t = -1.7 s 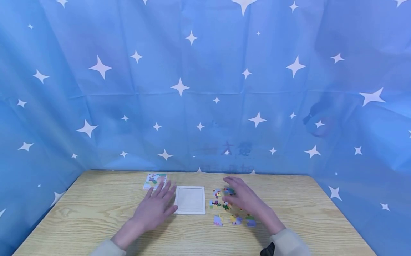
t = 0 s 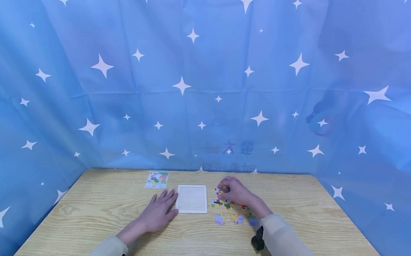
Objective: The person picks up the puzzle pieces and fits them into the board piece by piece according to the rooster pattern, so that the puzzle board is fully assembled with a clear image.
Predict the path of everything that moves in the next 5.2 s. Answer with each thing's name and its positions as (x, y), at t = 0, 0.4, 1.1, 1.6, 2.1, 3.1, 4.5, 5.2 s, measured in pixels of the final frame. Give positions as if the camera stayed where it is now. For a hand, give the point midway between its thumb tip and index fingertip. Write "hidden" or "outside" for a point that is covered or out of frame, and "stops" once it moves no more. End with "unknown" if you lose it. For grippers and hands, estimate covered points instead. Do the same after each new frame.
pale puzzle piece with rooster head: (218, 192) (218, 191) (217, 190) (216, 187) (207, 184) (189, 188) (183, 189) (183, 190)
right hand: (222, 193) (221, 192) (222, 190) (222, 186) (212, 182) (194, 186) (188, 189) (188, 191)

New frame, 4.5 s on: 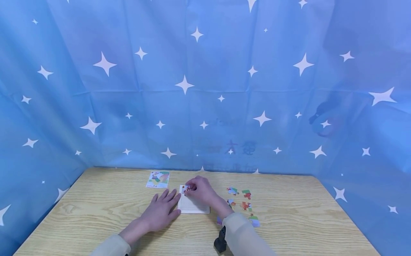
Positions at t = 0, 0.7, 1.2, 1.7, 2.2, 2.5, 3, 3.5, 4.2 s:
right hand: (190, 189) (190, 190) (190, 192) (189, 193) (189, 193) (189, 192) (214, 181) (236, 183) (239, 187)

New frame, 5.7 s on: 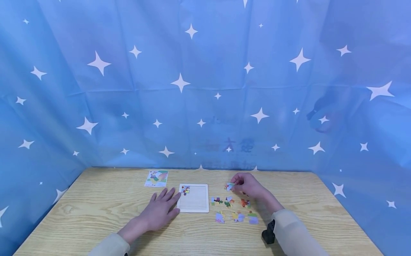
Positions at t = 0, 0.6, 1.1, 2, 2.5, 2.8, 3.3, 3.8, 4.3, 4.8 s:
light blue and green puzzle piece: (230, 186) (221, 179) (205, 183) (193, 188) stops
right hand: (237, 186) (227, 179) (212, 183) (200, 187) stops

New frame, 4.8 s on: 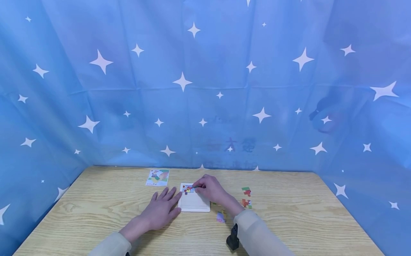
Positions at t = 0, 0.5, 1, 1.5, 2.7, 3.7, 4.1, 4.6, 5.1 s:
green and red puzzle piece: (247, 191) (247, 191) (247, 191) hidden (247, 190) (247, 189) (248, 187) (243, 183) (230, 182)
right hand: (199, 188) (199, 189) (209, 182) (233, 176) (252, 192) (252, 191) (254, 187) (248, 182) (236, 181)

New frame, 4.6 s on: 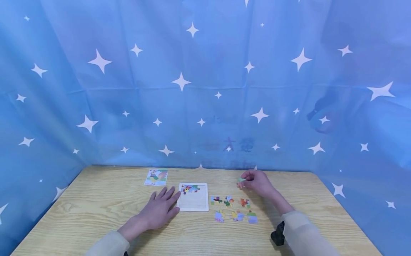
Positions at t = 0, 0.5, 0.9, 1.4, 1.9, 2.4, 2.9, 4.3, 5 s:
green and red puzzle piece: (241, 183) (229, 181) (218, 183) (208, 185) (203, 185) (202, 185) (202, 186) stops
right hand: (247, 181) (234, 181) (223, 182) (213, 183) (208, 184) (208, 184) (208, 185) (206, 188) (206, 188)

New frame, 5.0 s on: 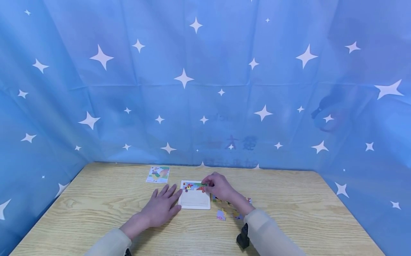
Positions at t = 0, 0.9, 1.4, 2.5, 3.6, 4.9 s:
puzzle piece with dark purple patch: (216, 199) (216, 199) (216, 199) (218, 198) (217, 196) (216, 185)
right hand: (208, 186) (213, 182) (220, 183) (224, 200) (224, 196) (222, 185)

